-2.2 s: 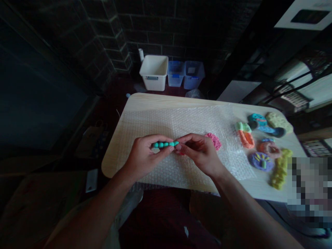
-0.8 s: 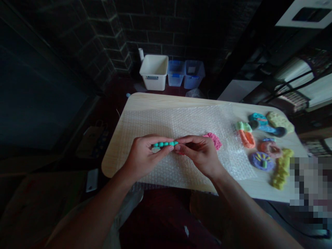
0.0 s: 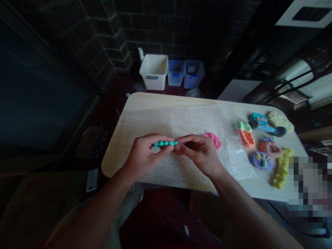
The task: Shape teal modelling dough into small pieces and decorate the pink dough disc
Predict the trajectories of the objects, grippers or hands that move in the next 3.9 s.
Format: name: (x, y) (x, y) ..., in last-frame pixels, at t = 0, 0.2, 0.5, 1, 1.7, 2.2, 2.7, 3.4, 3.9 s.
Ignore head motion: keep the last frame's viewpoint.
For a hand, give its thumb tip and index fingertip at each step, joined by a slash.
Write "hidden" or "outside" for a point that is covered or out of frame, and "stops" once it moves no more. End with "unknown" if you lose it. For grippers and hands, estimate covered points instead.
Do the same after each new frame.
beaded teal dough strip: (165, 143) (166, 142) (167, 141) (168, 142) (164, 157) (165, 160) (166, 164) stops
teal dough lump: (155, 148) (155, 148) (155, 148) (155, 148) (155, 148) (153, 141) (153, 143) (177, 166) (165, 157)
left hand: (173, 146)/(173, 141) (173, 147)/(174, 139) (171, 145)/(171, 138) (172, 146)/(172, 141) (150, 146)/(156, 135) (157, 142)/(160, 137) (162, 137)/(160, 133) (176, 139)/(178, 134) (171, 134)/(169, 128)
right hand: (175, 149)/(174, 144) (175, 148)/(176, 143) (178, 145)/(179, 141) (178, 146)/(178, 140) (173, 161)/(172, 159) (177, 161)/(172, 158) (192, 137)/(190, 140) (175, 147)/(171, 135) (177, 146)/(173, 139)

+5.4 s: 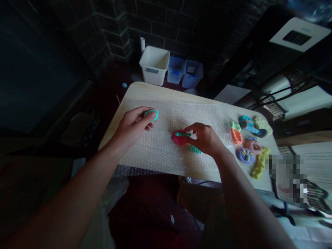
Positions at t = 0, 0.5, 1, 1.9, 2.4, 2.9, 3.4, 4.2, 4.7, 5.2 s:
beaded teal dough strip: (184, 134) (183, 134) (164, 145) (163, 148) (163, 149) (162, 149) (163, 143) stops
teal dough lump: (152, 115) (152, 115) (148, 115) (145, 145) (147, 148) (147, 148) (148, 143) (160, 152) (165, 155) (162, 151)
left hand: (158, 113)/(157, 113) (158, 113)/(156, 112) (157, 120)/(153, 112) (154, 152)/(156, 143) (154, 150)/(156, 151) (153, 150)/(155, 151) (154, 144)/(156, 144) (167, 154)/(166, 152) (172, 159)/(172, 150) (168, 158)/(170, 145)
right hand: (187, 137)/(183, 133) (187, 136)/(183, 134) (165, 147)/(165, 148) (165, 151)/(164, 152) (166, 151)/(164, 153) (174, 152)/(167, 150) (173, 144)/(168, 144) (166, 162)/(161, 151) (168, 163)/(164, 162) (167, 159)/(163, 152)

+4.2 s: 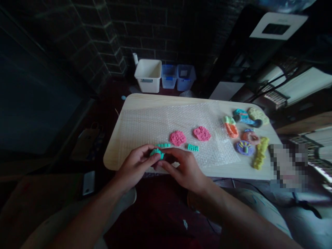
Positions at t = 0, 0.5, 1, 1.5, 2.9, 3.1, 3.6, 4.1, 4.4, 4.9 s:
teal dough lump: (157, 154) (161, 155) (158, 152) (163, 155) (139, 132) (144, 134) stops
left hand: (163, 154)/(163, 153) (167, 158)/(168, 150) (163, 158)/(165, 146) (170, 156)/(173, 153) (144, 132)/(145, 130) (148, 135)/(149, 130) (145, 134)/(146, 128) (149, 137)/(151, 136) (152, 141)/(155, 139) (150, 139)/(152, 139)
right hand: (162, 161)/(158, 152) (163, 162)/(161, 162) (163, 159)/(158, 152) (167, 158)/(169, 158) (192, 127)/(187, 129) (190, 130)/(192, 135) (203, 120)/(197, 130) (201, 122)/(197, 126) (193, 129)/(199, 132) (193, 129)/(191, 126)

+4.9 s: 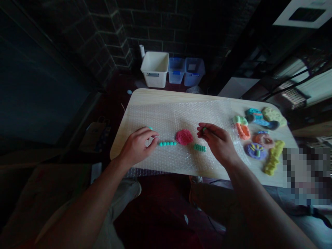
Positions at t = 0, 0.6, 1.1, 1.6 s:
tiny teal dough ball: (204, 129) (202, 132) (200, 135) hidden
right hand: (202, 129)/(200, 125) (197, 135)/(199, 131) (194, 137)/(196, 135) (195, 136)/(201, 137)

